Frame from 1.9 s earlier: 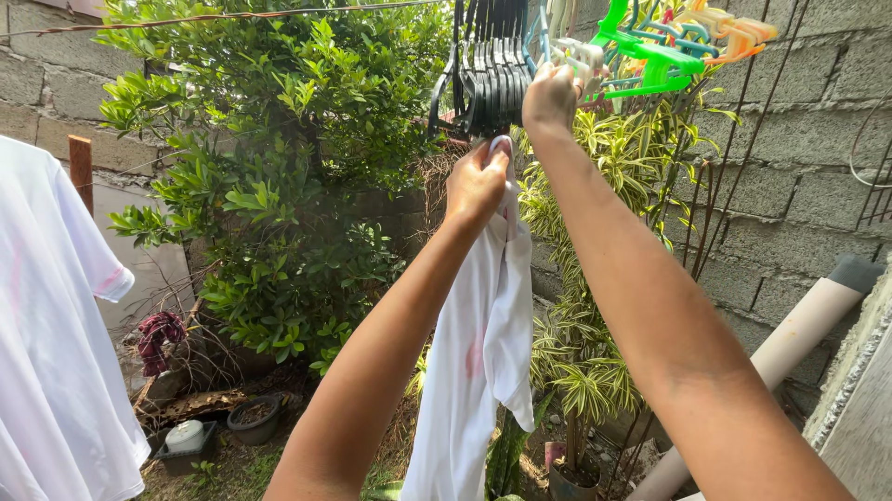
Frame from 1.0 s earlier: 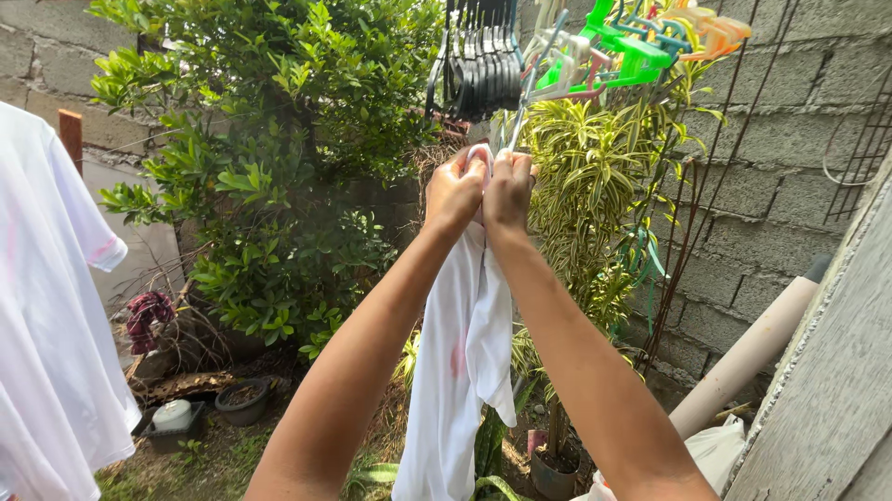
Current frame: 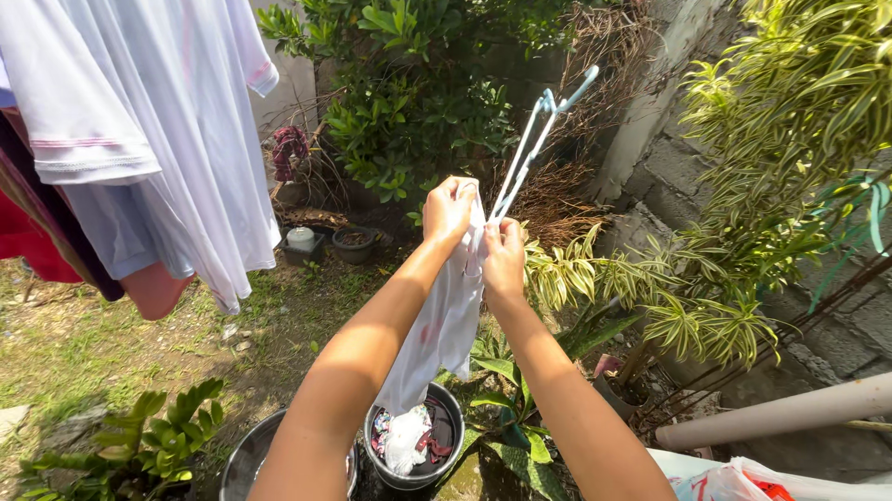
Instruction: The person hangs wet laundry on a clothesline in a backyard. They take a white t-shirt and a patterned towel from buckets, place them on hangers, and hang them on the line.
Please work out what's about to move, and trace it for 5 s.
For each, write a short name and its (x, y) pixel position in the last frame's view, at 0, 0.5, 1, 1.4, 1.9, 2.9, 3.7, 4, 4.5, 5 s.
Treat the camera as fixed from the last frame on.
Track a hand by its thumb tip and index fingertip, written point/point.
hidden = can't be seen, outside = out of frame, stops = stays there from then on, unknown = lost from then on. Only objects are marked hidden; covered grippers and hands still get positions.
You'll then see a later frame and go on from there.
white t-shirt with colorful print: (439, 309) (407, 324) (385, 361) (362, 369) (338, 362) (334, 343) (337, 320) (344, 311) (341, 317) (351, 309)
light blue plastic hanger: (527, 150) (411, 157) (391, 220) (371, 245) (384, 237) (367, 226) (386, 270) (347, 275) (365, 252) (358, 246)
left hand: (471, 187)/(472, 183) (445, 201)/(436, 212) (417, 290)/(407, 283) (389, 311)/(390, 296) (349, 287)/(350, 288) (337, 243)/(345, 242) (342, 228)/(346, 216) (332, 225)/(332, 208) (315, 240)/(314, 240) (300, 230)/(297, 244)
right hand: (492, 226)/(488, 228) (445, 253)/(437, 253) (408, 269)/(415, 258) (410, 274)/(404, 272) (401, 269)/(394, 268) (364, 259)/(364, 254) (358, 268)/(356, 268) (368, 263)/(362, 261) (396, 250)/(388, 239) (381, 228)/(373, 236)

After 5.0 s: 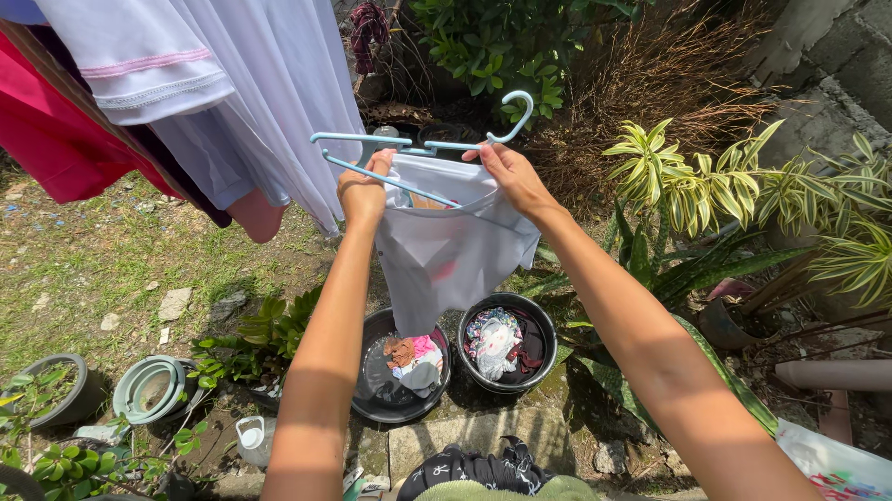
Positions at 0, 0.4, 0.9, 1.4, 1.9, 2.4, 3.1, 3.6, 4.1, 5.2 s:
white t-shirt with colorful print: (446, 248) (456, 246) (464, 250) (471, 259) (454, 239) (451, 235) (466, 244) (490, 228) (484, 234) (449, 228)
light blue plastic hanger: (453, 174) (476, 154) (484, 166) (497, 170) (488, 170) (487, 170) (503, 164) (504, 152) (506, 160) (457, 158)
left hand: (386, 155)/(383, 170) (393, 159)/(391, 152) (414, 177)/(401, 173) (406, 198)/(406, 186) (363, 142)/(359, 147) (355, 141)/(354, 147) (400, 148)/(389, 149) (455, 174)/(441, 165) (438, 173)/(434, 157) (430, 154)/(421, 152)
right hand: (482, 152)/(470, 160) (508, 136)/(491, 140) (520, 134)/(500, 169) (520, 135)/(514, 168) (509, 149)/(513, 168) (508, 151)/(509, 162) (493, 146)/(506, 154) (491, 124)/(502, 134) (505, 135)/(508, 142) (526, 152)/(524, 145)

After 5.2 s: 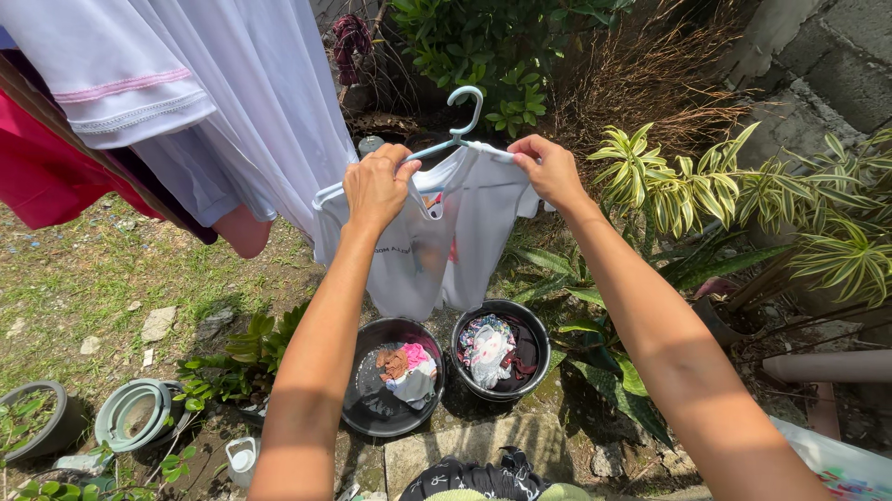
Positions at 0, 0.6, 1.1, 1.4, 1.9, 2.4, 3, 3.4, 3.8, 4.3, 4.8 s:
white t-shirt with colorful print: (439, 234) (428, 237) (425, 237) (436, 237) (453, 232) (453, 227) (456, 210) (450, 211) (451, 215) (457, 206) (467, 184)
light blue plastic hanger: (446, 164) (423, 160) (426, 158) (440, 155) (463, 147) (477, 143) (475, 119) (449, 118) (461, 116) (479, 86) (493, 59)
left hand: (418, 160)/(409, 158) (386, 158)/(380, 158) (392, 156)/(386, 157) (401, 153)/(395, 152) (392, 180)/(340, 136) (336, 158)/(341, 163) (412, 221)/(408, 220) (481, 194)/(461, 169) (424, 167)/(424, 165) (369, 205)/(405, 205) (384, 232)/(385, 225)
right hand: (514, 157)/(512, 150) (534, 150)/(536, 150) (502, 152)/(503, 146) (486, 162)/(499, 138) (491, 139)/(501, 133) (508, 134)/(508, 124) (504, 115)/(506, 114) (472, 124)/(471, 126) (461, 124)/(460, 117) (452, 75)/(468, 77) (456, 40)/(479, 46)

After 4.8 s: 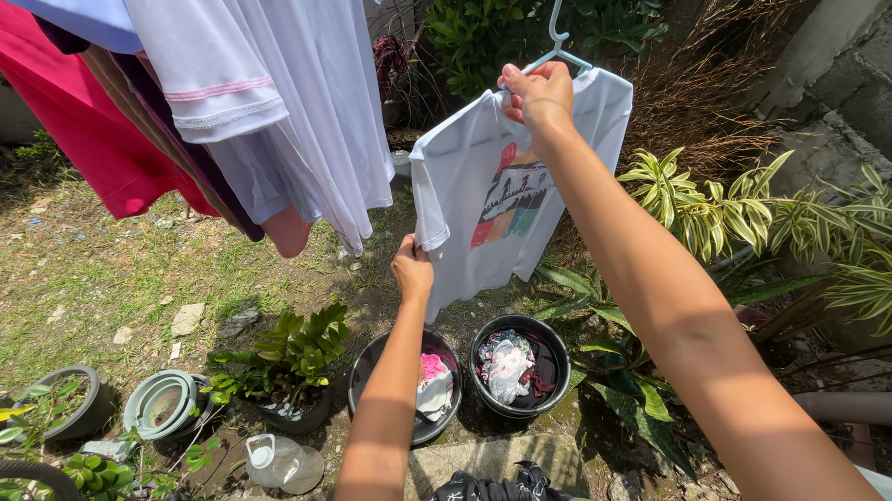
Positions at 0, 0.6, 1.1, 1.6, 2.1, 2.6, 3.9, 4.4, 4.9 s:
white t-shirt with colorful print: (505, 202) (493, 184) (477, 193) (469, 187) (448, 117) (375, 25) (321, 13) (310, 19) (311, 41)
light blue plastic hanger: (541, 86) (522, 66) (497, 80) (481, 52) outside outside outside outside outside
left hand: (419, 243)/(421, 237) (459, 250)/(401, 256) (465, 154)/(456, 148) (435, 94)/(427, 78) outside outside outside outside outside
right hand: (509, 67)/(529, 74) (487, 54)/(508, 47) (470, 78)/(487, 59) (451, 59)/(463, 40) outside outside outside outside outside

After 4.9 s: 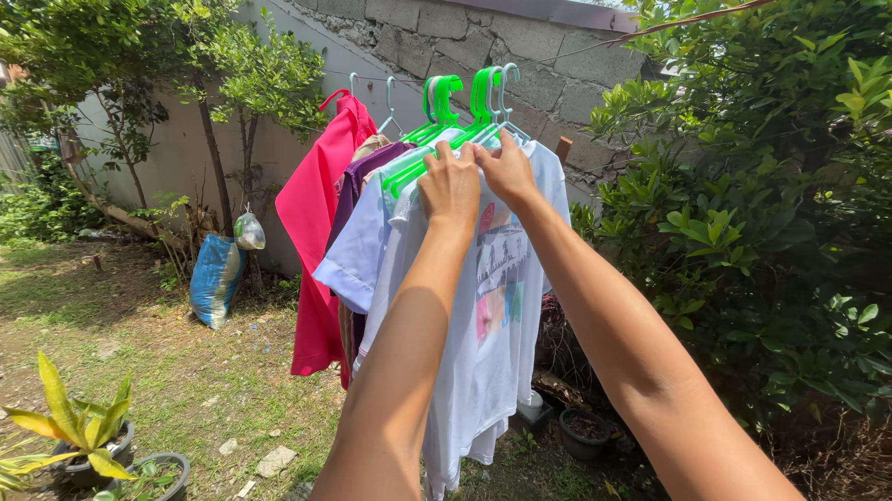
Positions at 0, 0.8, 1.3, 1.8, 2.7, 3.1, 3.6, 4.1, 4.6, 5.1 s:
white t-shirt with colorful print: (485, 299) (477, 294) (467, 279) (476, 284) (465, 304) (470, 311) (474, 322) (475, 319) (471, 315) (477, 311)
left hand: (464, 162)/(462, 151) (449, 192)/(462, 152) (431, 313)/(451, 268) (435, 354)/(432, 348) (435, 446)/(425, 447) (436, 479)/(442, 484) outside/(458, 500) outside/(438, 499) outside (437, 459)/(440, 453)
right hand: (474, 149)/(497, 135) (464, 211)/(474, 168) (454, 266)/(477, 219) (436, 382)/(461, 348) (454, 454)/(452, 461) (458, 485)/(464, 486) outside/(502, 495) (539, 491)/(537, 483) outside (597, 444)/(594, 426)

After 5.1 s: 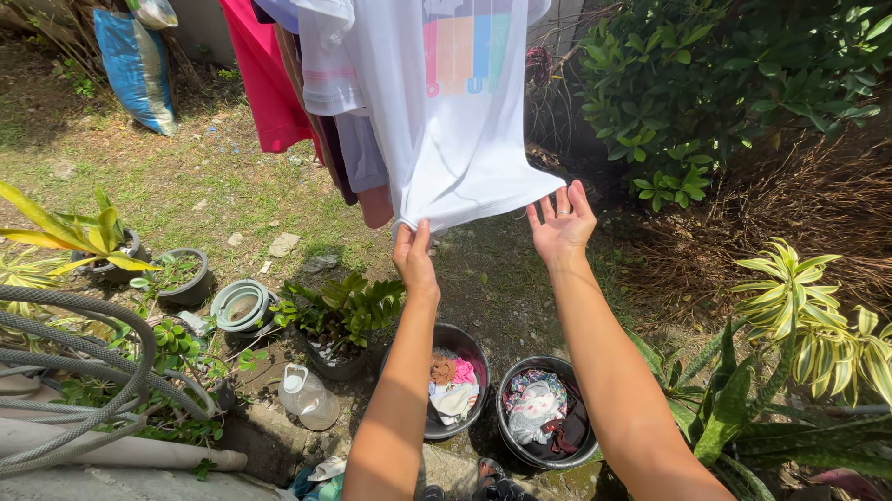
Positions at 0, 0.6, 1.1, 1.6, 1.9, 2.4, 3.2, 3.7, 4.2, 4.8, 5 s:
white t-shirt with colorful print: (449, 70) (457, 80) (429, 207) (429, 207) (429, 207) (429, 207) (429, 207) (429, 207) (429, 207) (429, 207) hidden
left hand: (423, 220)/(426, 216) (477, 270)/(476, 268) (457, 305)/(460, 299) (437, 341)/(441, 333) (448, 357)/(454, 349) (462, 380)/(467, 373) (492, 375)/(498, 375) (505, 376)/(509, 373) (499, 400)/(502, 397) (524, 401)/(526, 405) (533, 408)/(534, 410)
right hand: (574, 189)/(572, 177) (545, 211)/(544, 198) (511, 258)/(504, 252) (523, 319)/(520, 311) (535, 345)/(532, 336) (547, 372)/(543, 368) (602, 380)/(597, 376) (609, 390)/(606, 386) (596, 404)/(592, 401) (581, 410)/(577, 408) (574, 415)/(570, 415)

